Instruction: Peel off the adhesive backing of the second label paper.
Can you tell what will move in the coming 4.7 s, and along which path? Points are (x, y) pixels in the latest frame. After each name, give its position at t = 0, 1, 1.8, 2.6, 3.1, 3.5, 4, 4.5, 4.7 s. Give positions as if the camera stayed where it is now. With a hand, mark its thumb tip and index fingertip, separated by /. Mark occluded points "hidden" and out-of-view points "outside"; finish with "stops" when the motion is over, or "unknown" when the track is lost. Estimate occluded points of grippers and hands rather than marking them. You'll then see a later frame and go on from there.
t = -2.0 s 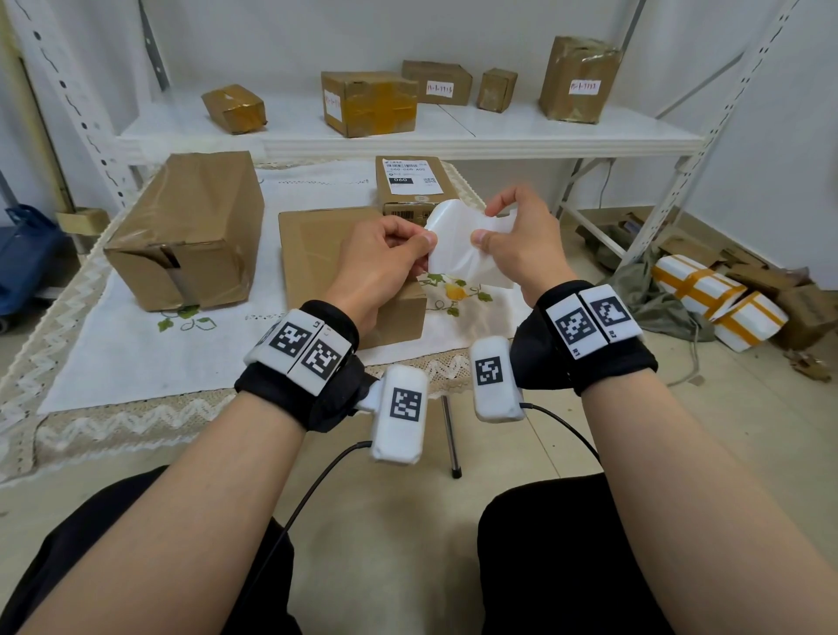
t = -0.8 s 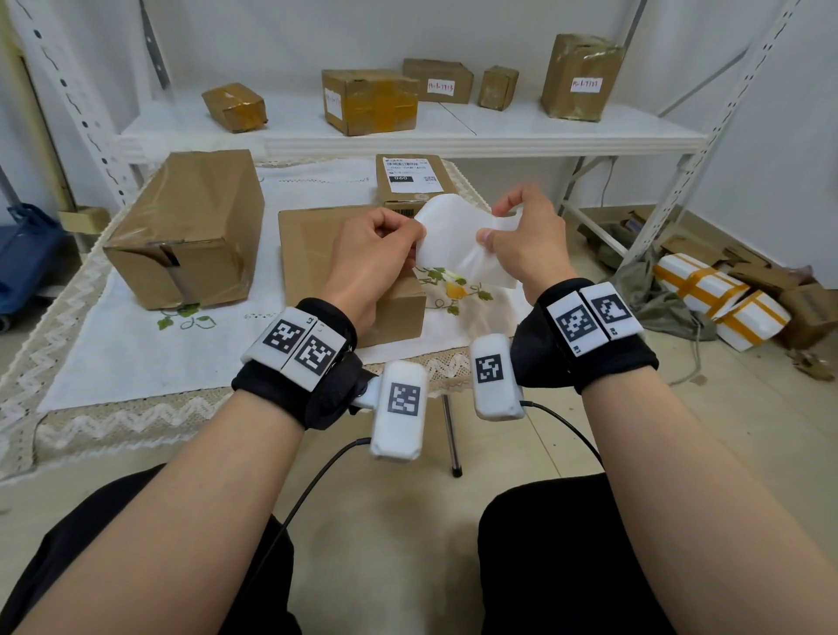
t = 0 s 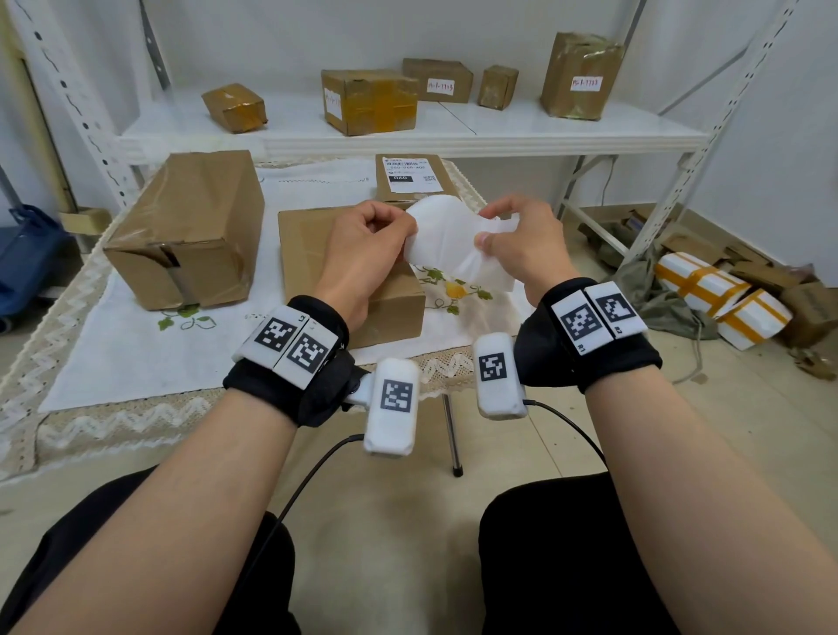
white printed shipping label: (432, 233) (428, 247) (420, 231) (417, 227) (412, 229) (413, 233) (415, 235) (411, 233) (409, 232)
translucent white backing paper: (465, 245) (456, 267) (451, 254) (451, 253) (455, 256) (458, 254) (465, 259) stops
left hand: (409, 221)/(409, 219) (407, 229)/(434, 216) (400, 229)/(418, 198) (416, 219)/(411, 195) (411, 247)/(411, 197) (409, 249)/(408, 198) (407, 252)/(409, 201) stops
right hand: (479, 234)/(483, 212) (441, 235)/(444, 236) (457, 227)/(466, 237) (432, 229)/(446, 225) (425, 254)/(447, 227) (439, 257)/(455, 227) (443, 253)/(461, 226) (451, 252)/(464, 225) (453, 254)/(466, 227)

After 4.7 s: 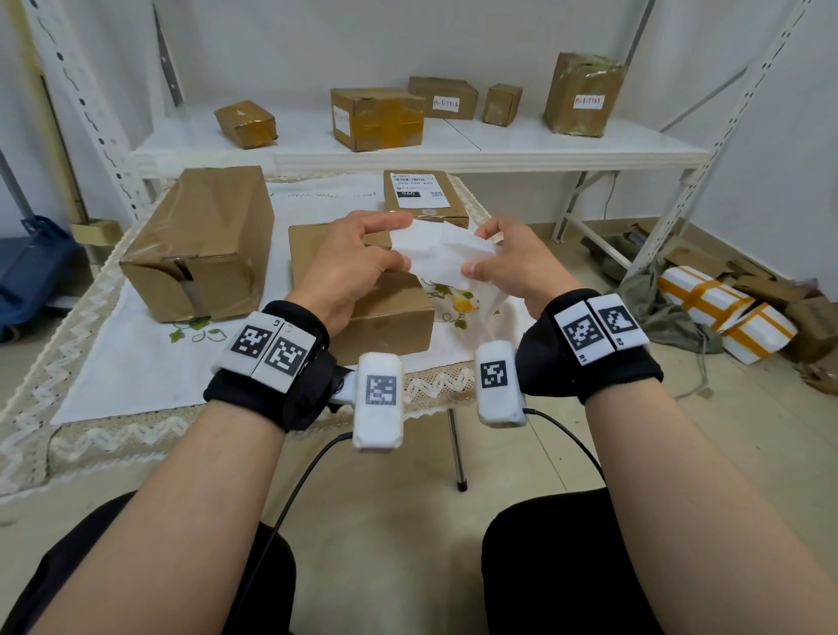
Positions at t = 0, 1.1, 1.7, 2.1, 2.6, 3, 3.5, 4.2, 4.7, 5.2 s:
white printed shipping label: (418, 247) (415, 249) (412, 242) (409, 240) stops
left hand: (410, 264)/(412, 215) (407, 263)/(415, 214) (402, 260)/(408, 213) (399, 258)/(404, 212) (380, 250)/(386, 205) (383, 256)/(393, 207) stops
right hand: (461, 269)/(474, 243) (449, 237)/(458, 249) (455, 236)/(467, 248) (459, 236)/(477, 250) (427, 258)/(453, 248) (419, 275)/(440, 243) (430, 280)/(454, 248) (443, 290)/(453, 250) (451, 230)/(455, 252) (457, 235)/(459, 247)

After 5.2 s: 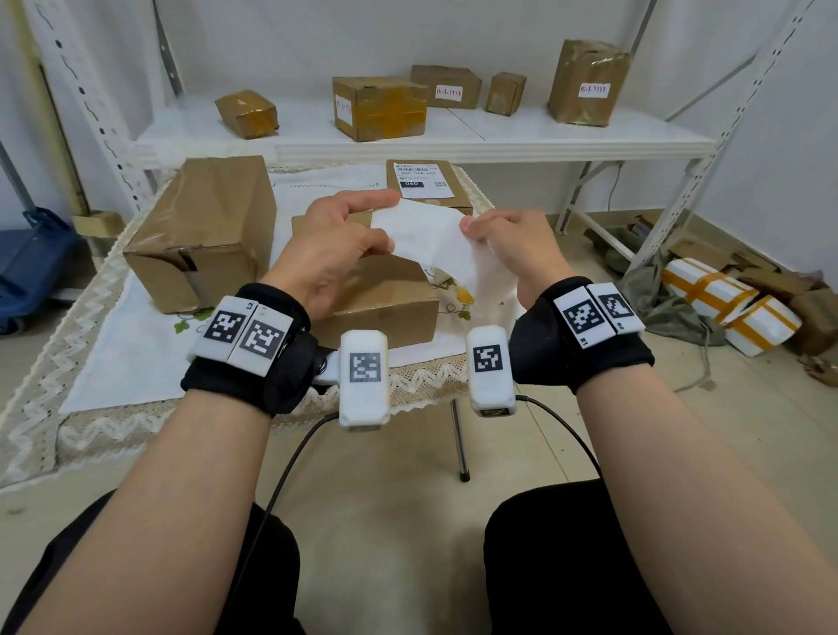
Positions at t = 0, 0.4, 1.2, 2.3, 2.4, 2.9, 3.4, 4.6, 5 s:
left hand: (390, 246)/(401, 196) (393, 243)/(397, 201) (387, 226)/(394, 178) (385, 232)/(392, 179) (386, 232)/(392, 179) (385, 241)/(396, 190) (385, 244)/(398, 191) (383, 237)/(393, 183) (387, 230)/(396, 181)
right hand: (462, 225)/(464, 238) (470, 223)/(475, 236) (428, 261)/(448, 228) (426, 263)/(448, 222) (428, 263)/(452, 221) (439, 276)/(460, 230) (450, 274)/(469, 230) (458, 216)/(455, 231) (462, 209)/(465, 220)

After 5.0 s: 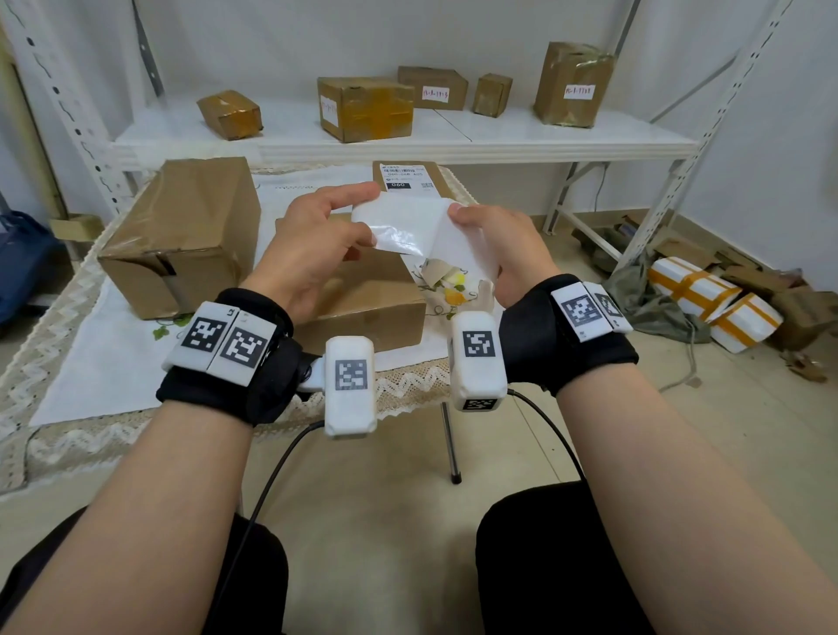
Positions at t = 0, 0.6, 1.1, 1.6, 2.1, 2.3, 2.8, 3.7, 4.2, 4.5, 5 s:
white printed shipping label: (397, 224) (397, 214) (394, 210) (377, 208) (380, 221) (382, 220) (384, 219) (384, 246) (379, 240) stops
left hand: (372, 232)/(380, 182) (370, 225)/(372, 174) (368, 222)/(365, 170) (335, 208)/(341, 159) (343, 229)/(358, 174) (345, 229)/(357, 173) (349, 231)/(357, 166) (388, 198)/(352, 207) (395, 218)/(383, 215) (390, 226)/(372, 231) (381, 224)/(364, 230)
right hand: (448, 210)/(451, 221) (457, 219)/(461, 223) (455, 219)/(465, 225) (406, 250)/(421, 246) (416, 281)/(445, 264) (428, 262)/(465, 254) (430, 268)/(464, 249) (402, 238)/(417, 224) (412, 220)/(416, 221) (416, 224)/(418, 234) (425, 222)/(424, 229)

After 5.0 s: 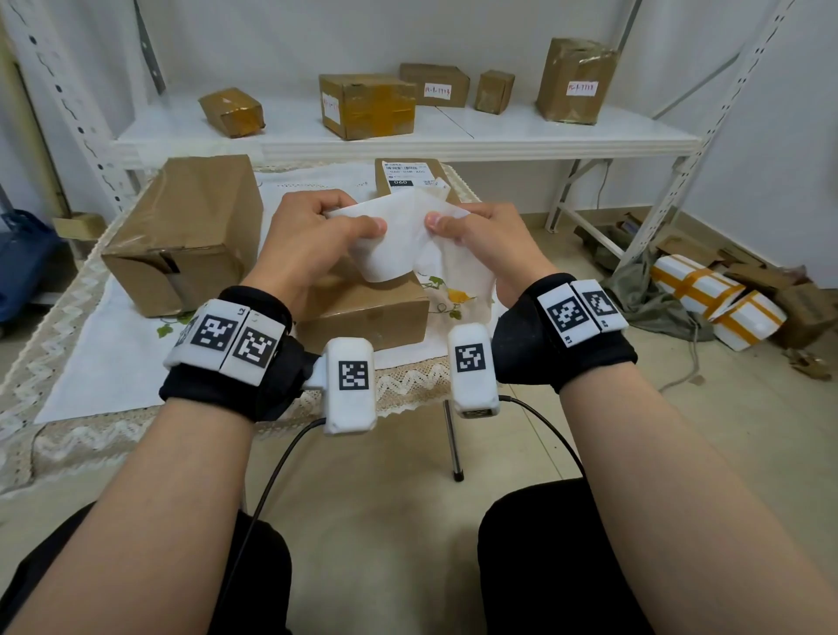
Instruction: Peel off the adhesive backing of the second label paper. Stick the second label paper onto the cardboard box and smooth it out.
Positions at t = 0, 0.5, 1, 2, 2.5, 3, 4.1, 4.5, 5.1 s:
white printed shipping label: (386, 237) (384, 230) (384, 226) (345, 208) (322, 190) (310, 177) (320, 180) (344, 192) (351, 208)
translucent white backing paper: (457, 258) (454, 250) (456, 242) (460, 221) (465, 249) (460, 255) (499, 248) stops
left hand: (384, 221)/(367, 228) (382, 214)/(367, 221) (379, 209)/(364, 219) (340, 179)/(328, 178) (320, 160)/(302, 166) (301, 135)/(288, 162) (349, 183)/(317, 175) (355, 228)/(325, 206) (325, 211)/(323, 208)
right hand: (428, 220)/(427, 227) (435, 216)/(436, 227) (443, 209)/(441, 218) (472, 191)/(463, 190) (449, 218)/(486, 214) (460, 194)/(472, 187) (321, 161)/(339, 178) (359, 176)/(361, 180) (366, 169)/(360, 172)

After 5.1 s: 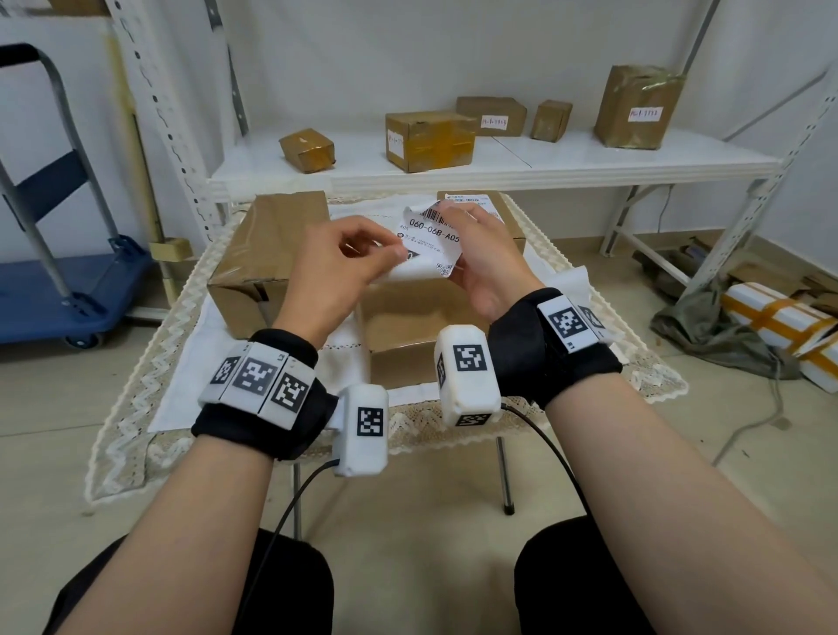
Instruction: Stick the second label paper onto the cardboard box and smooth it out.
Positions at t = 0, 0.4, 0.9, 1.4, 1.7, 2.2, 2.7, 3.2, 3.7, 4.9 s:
white printed shipping label: (426, 245) (422, 260) (418, 259) (418, 267) (418, 276) (418, 282) (418, 287) stops
left hand: (403, 248)/(401, 245) (413, 288)/(411, 254) (412, 281)/(404, 243) (407, 278)/(398, 253) (406, 289)/(395, 258) (402, 285)/(396, 269) (404, 294)/(396, 274) (413, 292)/(397, 280) (424, 291)/(406, 274) (405, 285)/(400, 256)
right hand: (440, 208)/(434, 210) (435, 225)/(427, 218) (430, 260)/(452, 238) (438, 278)/(426, 262) (432, 288)/(424, 270) (438, 282)/(426, 278) (435, 282)/(426, 279) (431, 281)/(418, 282) (425, 301)/(430, 298) (441, 276)/(423, 261)

